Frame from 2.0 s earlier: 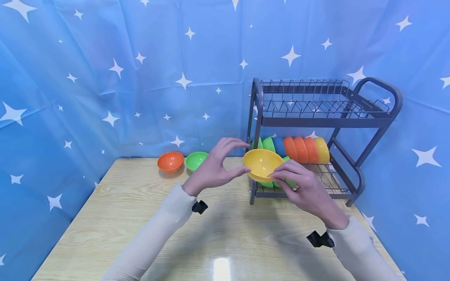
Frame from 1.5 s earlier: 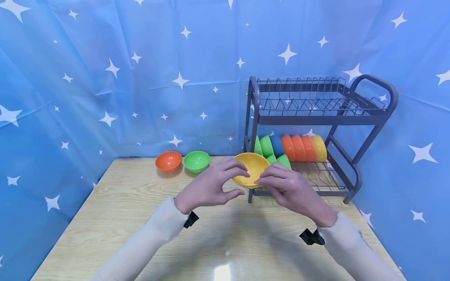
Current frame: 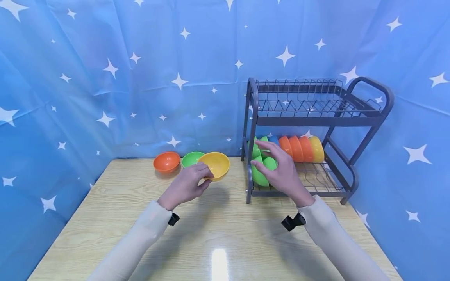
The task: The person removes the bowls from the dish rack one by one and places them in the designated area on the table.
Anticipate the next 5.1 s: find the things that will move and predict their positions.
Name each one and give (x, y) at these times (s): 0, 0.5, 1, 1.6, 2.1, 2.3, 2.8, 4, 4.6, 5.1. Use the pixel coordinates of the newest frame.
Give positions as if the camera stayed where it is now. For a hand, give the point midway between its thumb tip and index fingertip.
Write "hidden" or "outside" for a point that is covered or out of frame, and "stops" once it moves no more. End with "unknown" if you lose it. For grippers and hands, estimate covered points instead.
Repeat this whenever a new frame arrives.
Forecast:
yellow plastic bowl: (214, 166) (202, 172) (193, 180) (189, 182) (189, 182) (185, 182) stops
left hand: (216, 182) (204, 189) (197, 197) (193, 199) (194, 197) (196, 194) (204, 184) (234, 150) (249, 136) (260, 128)
right hand: (259, 153) (260, 137) (259, 133) (259, 134) (258, 134) (258, 133) (258, 134) (259, 133) (272, 139) (287, 153)

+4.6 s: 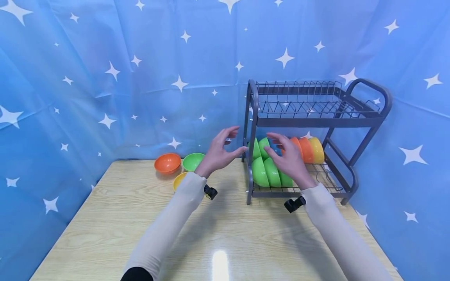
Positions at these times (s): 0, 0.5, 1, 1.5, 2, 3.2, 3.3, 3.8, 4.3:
green plastic bowl: (285, 177) (285, 177) (285, 177) (285, 171) (287, 170) (284, 157) (282, 156) (278, 156) (272, 160)
left hand: (250, 137) (260, 129) stops
right hand: (272, 140) (287, 154) (295, 169) (295, 173) (301, 169) (301, 161) (300, 162) (296, 166) (290, 173)

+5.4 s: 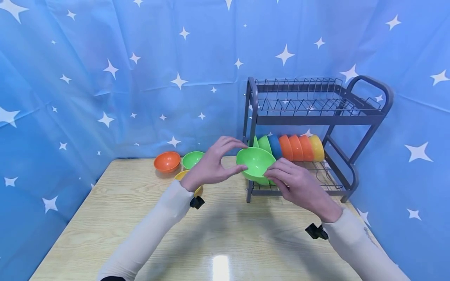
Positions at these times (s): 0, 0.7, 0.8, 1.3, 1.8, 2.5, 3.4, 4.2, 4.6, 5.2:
green plastic bowl: (256, 164) (246, 168) (245, 168) (241, 167) (231, 160) (210, 145) (199, 145) (198, 156) stops
left hand: (253, 158) (246, 187) (246, 188) (243, 185) (233, 178) (214, 158) (205, 155) (204, 165) stops
right hand: (273, 180) (262, 185) (261, 185) (256, 182) (257, 166) (262, 142) (259, 130) stops

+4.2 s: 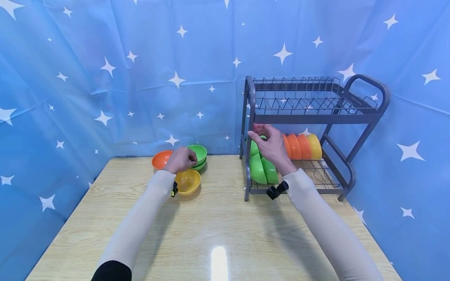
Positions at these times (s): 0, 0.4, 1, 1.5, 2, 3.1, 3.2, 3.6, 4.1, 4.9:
left hand: (202, 164) (201, 166) (204, 166) (206, 158) (218, 153) (253, 130) (254, 129) (259, 128) stops
right hand: (257, 128) (257, 128) (257, 128) (257, 128) (257, 128) (266, 145) (270, 147) (279, 158) (280, 167) (283, 166)

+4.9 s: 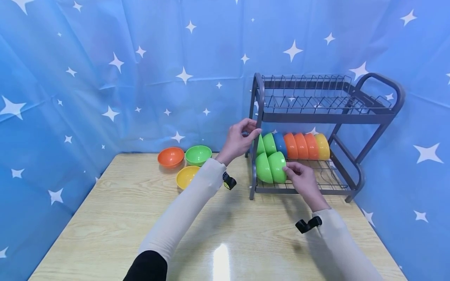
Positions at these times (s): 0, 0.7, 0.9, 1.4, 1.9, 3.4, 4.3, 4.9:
green plastic bowl: (278, 167) (280, 162) (281, 157) (278, 153) (280, 155) (258, 167) (245, 162) (226, 146)
left hand: (266, 129) (266, 128) (266, 129) (267, 129) (267, 128) (257, 183) (246, 179) (230, 162)
right hand: (290, 166) (296, 160) (296, 157) (294, 159) (295, 167) (271, 182) (264, 172) (266, 148)

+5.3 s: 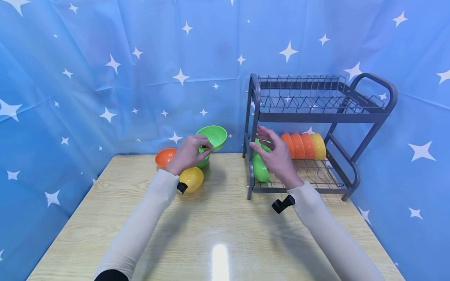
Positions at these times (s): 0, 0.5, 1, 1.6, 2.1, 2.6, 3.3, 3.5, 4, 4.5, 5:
green plastic bowl: (212, 138) (201, 138) (195, 147) (197, 151) stops
left hand: (218, 151) (208, 148) (202, 156) (204, 160) (205, 164) (208, 160) (223, 149) (231, 145) (247, 135) (261, 123) (264, 122)
right hand: (260, 135) (259, 130) (260, 130) (260, 130) (260, 130) (260, 131) (260, 131) (260, 132) (261, 141) (269, 151) (273, 163)

